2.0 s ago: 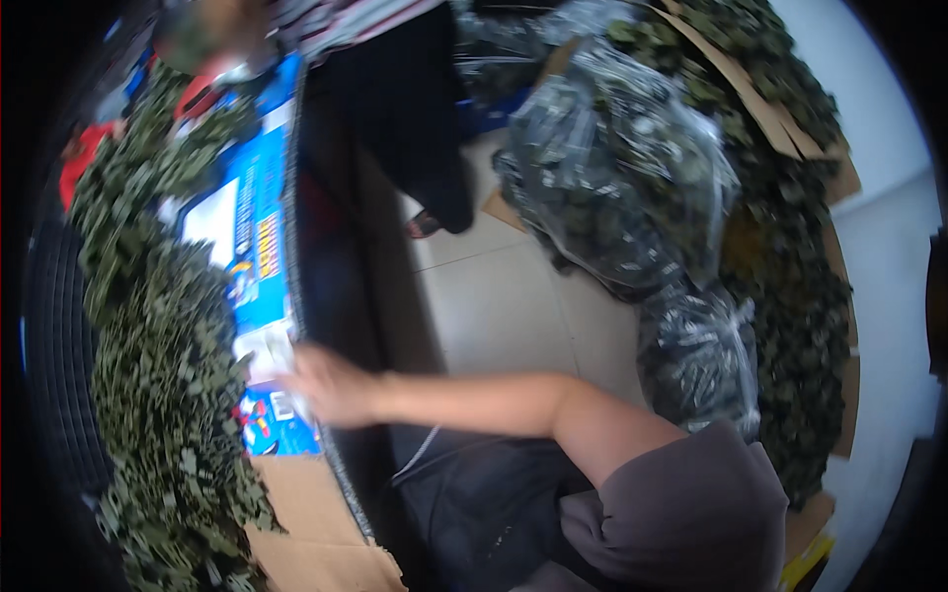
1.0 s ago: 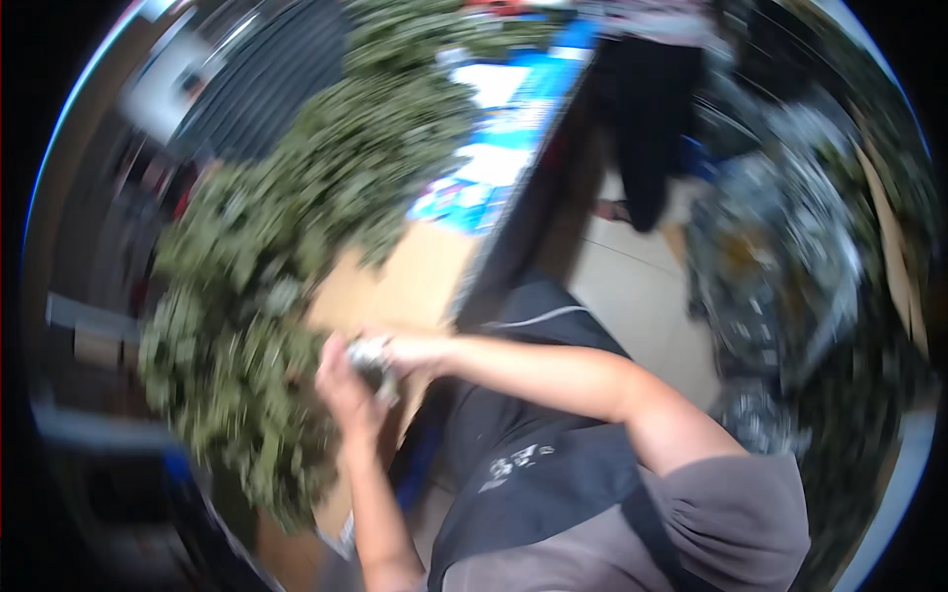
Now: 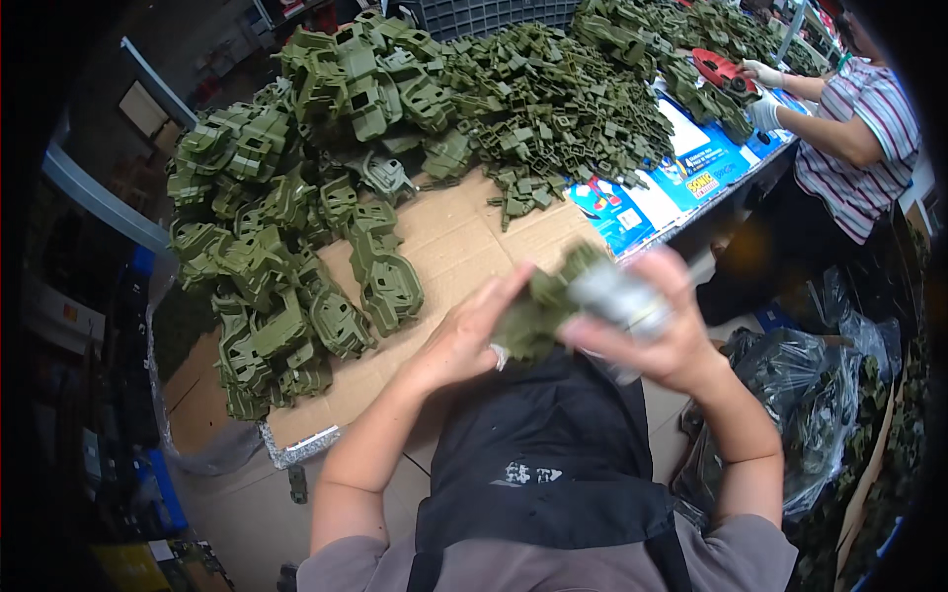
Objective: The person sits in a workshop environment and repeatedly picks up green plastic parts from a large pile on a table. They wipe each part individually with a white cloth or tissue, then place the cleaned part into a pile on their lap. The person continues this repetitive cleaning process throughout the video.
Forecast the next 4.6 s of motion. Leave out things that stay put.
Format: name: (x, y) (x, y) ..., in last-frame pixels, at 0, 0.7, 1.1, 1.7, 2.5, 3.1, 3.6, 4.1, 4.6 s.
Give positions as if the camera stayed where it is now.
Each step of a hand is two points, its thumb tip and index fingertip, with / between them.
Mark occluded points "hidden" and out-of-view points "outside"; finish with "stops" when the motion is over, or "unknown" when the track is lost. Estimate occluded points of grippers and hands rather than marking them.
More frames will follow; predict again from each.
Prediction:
green plastic toy body half: (530, 323) (492, 389) (505, 402) (522, 436) (534, 414) (542, 434) stops
green plastic toy body half: (555, 293) (507, 234) (490, 268) stops
small green plastic insert: hidden hidden (507, 191) (559, 399) hidden hidden hidden hidden hidden
small green plastic insert: hidden hidden hidden hidden hidden (606, 193) (600, 256) (557, 458) (555, 460)
left hand: (506, 339)/(522, 260) (511, 443)/(493, 376) (510, 403)/(508, 355) (541, 429)/(550, 395) (538, 392)/(542, 371) (536, 407)/(552, 402) (533, 403)/(554, 406) (550, 408)/(551, 404) (548, 413)/(549, 406)
right hand: (603, 338)/(603, 304) (550, 297)/(547, 210) (533, 204)/(516, 197) (588, 420)/(572, 402) (601, 226)/(583, 204) (614, 190)/(611, 182) (634, 266)/(625, 254) (584, 479)/(567, 467) (582, 474)/(559, 469)

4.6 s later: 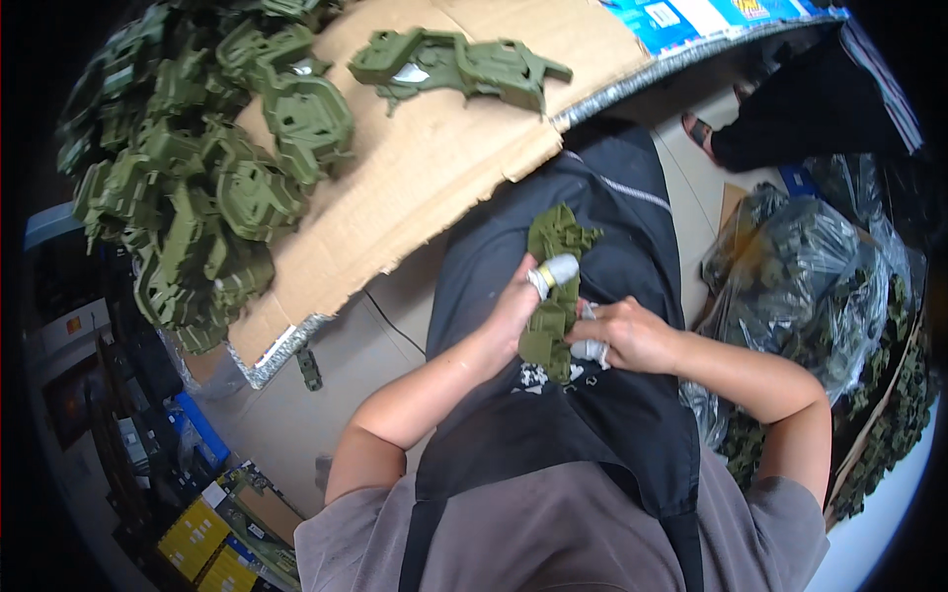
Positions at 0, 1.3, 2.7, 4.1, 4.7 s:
green plastic toy body half: (554, 296) (472, 236) (564, 314) (565, 327) (632, 153)
green plastic toy body half: (456, 68) (475, 201) (564, 302) (565, 313) (626, 136)
left hand: (557, 261)/(557, 249) (479, 234)/(428, 192) (552, 353)/(563, 234) (546, 338)/(538, 241) (528, 265)/(418, 145)
right hand: (606, 344)/(576, 338) (556, 318)/(557, 234) (625, 329)/(609, 275) (624, 336)/(600, 261) (728, 192)/(742, 130)

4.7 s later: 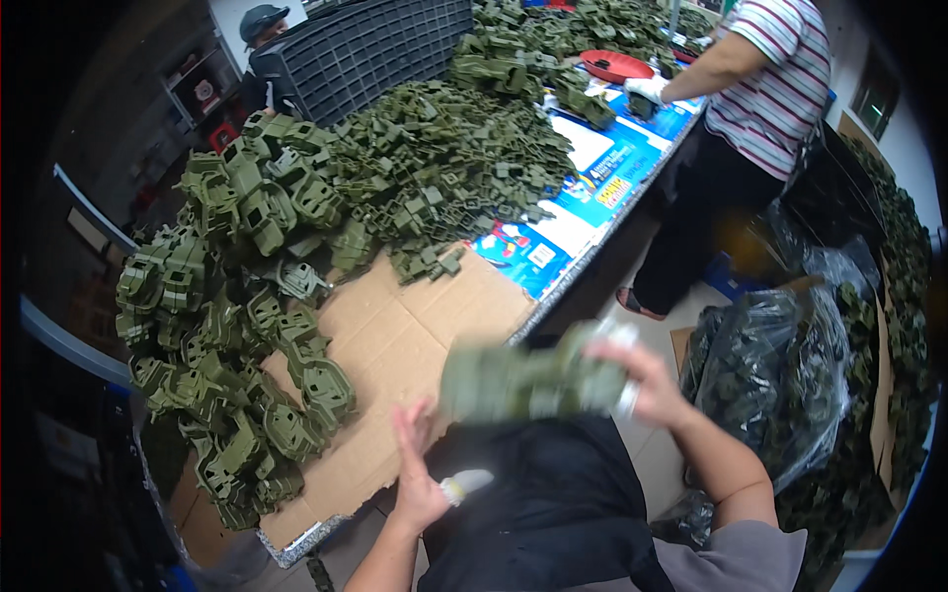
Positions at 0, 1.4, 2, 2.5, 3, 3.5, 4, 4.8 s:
green plastic toy body half: (314, 370) (361, 389) (401, 467) (442, 465) (460, 470) (481, 486) (499, 495) (501, 496)
green plastic toy body half: hidden (361, 371) (394, 307) (419, 319) stops
small green plastic insert: hidden hidden hidden (444, 270) (479, 317) (540, 410) (523, 449) (523, 453)
left hand: (479, 473)/(400, 408) (410, 472)/(330, 422) (392, 483)/(415, 452) (409, 469)/(455, 438) (436, 446)/(468, 440) (479, 472)/(490, 448) (519, 496)/(514, 448) (522, 497)/(519, 459)
right hand: (607, 384)/(602, 338) (413, 447)/(395, 364) (445, 347)/(420, 283) (458, 278)/(452, 264) (497, 330)/(492, 309) (554, 425)/(555, 408) (559, 460)/(535, 451) (554, 464)/(530, 457)

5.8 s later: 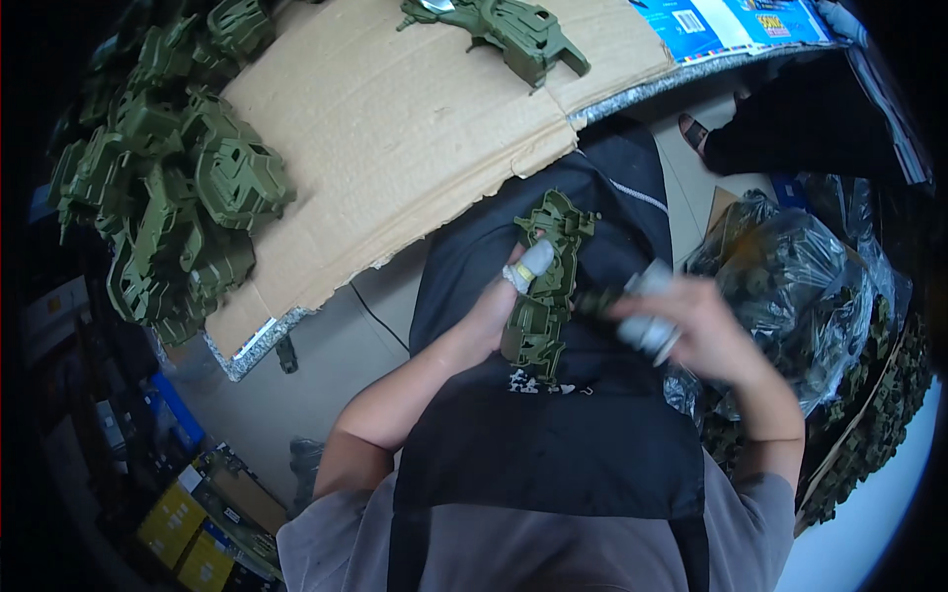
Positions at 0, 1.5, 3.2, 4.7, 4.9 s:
green plastic toy body half: (545, 289) (439, 166) (606, 236) (556, 297) (515, 296)
green plastic toy body half: (496, 24) (455, 129) (597, 210) (567, 287) (524, 284)
left hand: (536, 254)/(549, 234) (373, 176)/(396, 142) (618, 337)/(615, 203) (497, 317)/(495, 261) (497, 322)/(493, 264)
right hand: (641, 319)/(625, 290) (558, 243)/(580, 147) (646, 305)/(668, 222) (511, 313)/(482, 260) (520, 310)/(477, 253)

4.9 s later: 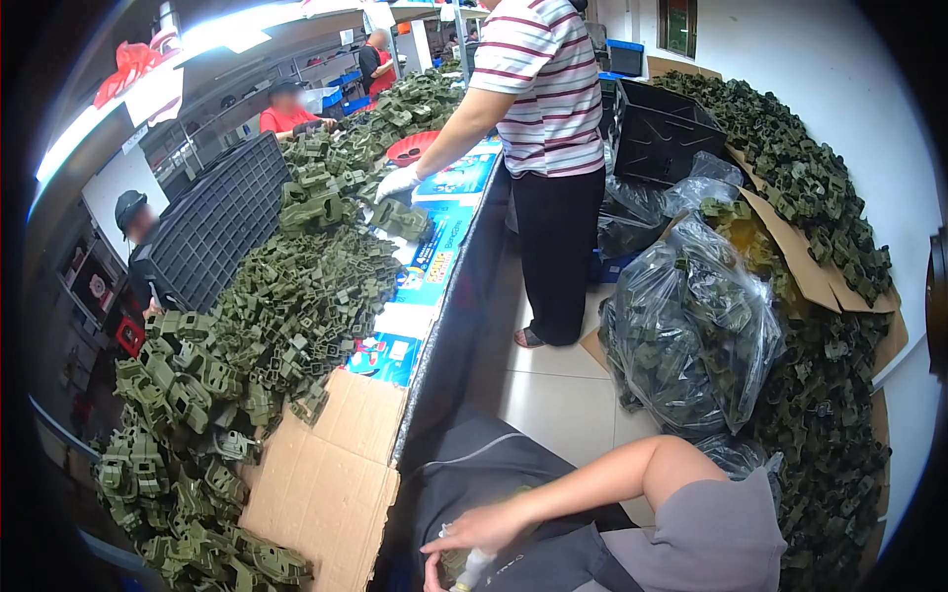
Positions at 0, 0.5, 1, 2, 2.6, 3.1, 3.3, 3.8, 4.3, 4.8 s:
green plastic toy body half: (467, 554) (424, 536) (461, 533) (417, 230) hidden hidden hidden hidden hidden hidden
green plastic toy body half: (471, 545) (424, 525) (459, 524) (416, 223) hidden hidden hidden hidden hidden hidden
green plastic toy body half: hidden hidden hidden hidden hidden (174, 525) (294, 552) (322, 529) (327, 526) (360, 523)
green plastic toy body half: hidden hidden hidden hidden hidden (168, 513) (292, 537) (321, 515) (331, 475) (331, 475)
left hand: (471, 572)/(443, 548) (420, 558)/(372, 524) (468, 571)/(393, 527) (410, 533)/(384, 515) (322, 579)/(290, 579) outside (352, 557)/(288, 557) (373, 537)/(305, 532) (326, 552)/(329, 506) (329, 527)/(351, 502)
right hand: (477, 557)/(424, 548) (435, 529)/(399, 488) (499, 517)/(454, 480) (443, 249)/(443, 216) (302, 463)/(267, 445) (221, 531)/(188, 493) (342, 553)/(287, 495) (376, 528)/(313, 481) (303, 388)/(290, 379) (289, 368)/(274, 357)

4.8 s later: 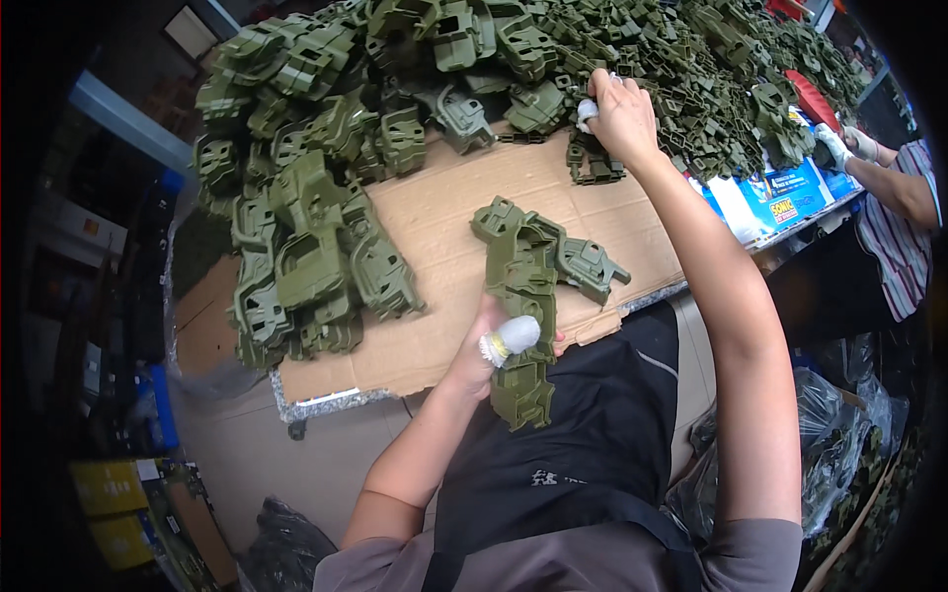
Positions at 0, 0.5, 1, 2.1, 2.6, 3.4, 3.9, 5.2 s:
green plastic toy body half: (521, 323) (562, 397) (577, 424) (584, 420) (598, 416) (625, 401) (695, 338) (576, 376)
small green plastic insert: (592, 92) (602, 363) (619, 392) (624, 382) (634, 378) hidden hidden hidden
left hand: (490, 297)/(532, 291) (571, 393)/(585, 364) (596, 442)/(607, 379) (608, 437)/(614, 374) (621, 443)/(622, 357) (626, 422)/(644, 335) (709, 358)/(706, 268) (587, 366)/(592, 321)
right hand: (597, 113)/(596, 90) (630, 391)/(632, 372) (646, 424)/(633, 395) (650, 408)/(636, 386) (652, 402)/(644, 380) (659, 393)/(675, 354) (740, 307)/(743, 272) (688, 301)/(672, 267)

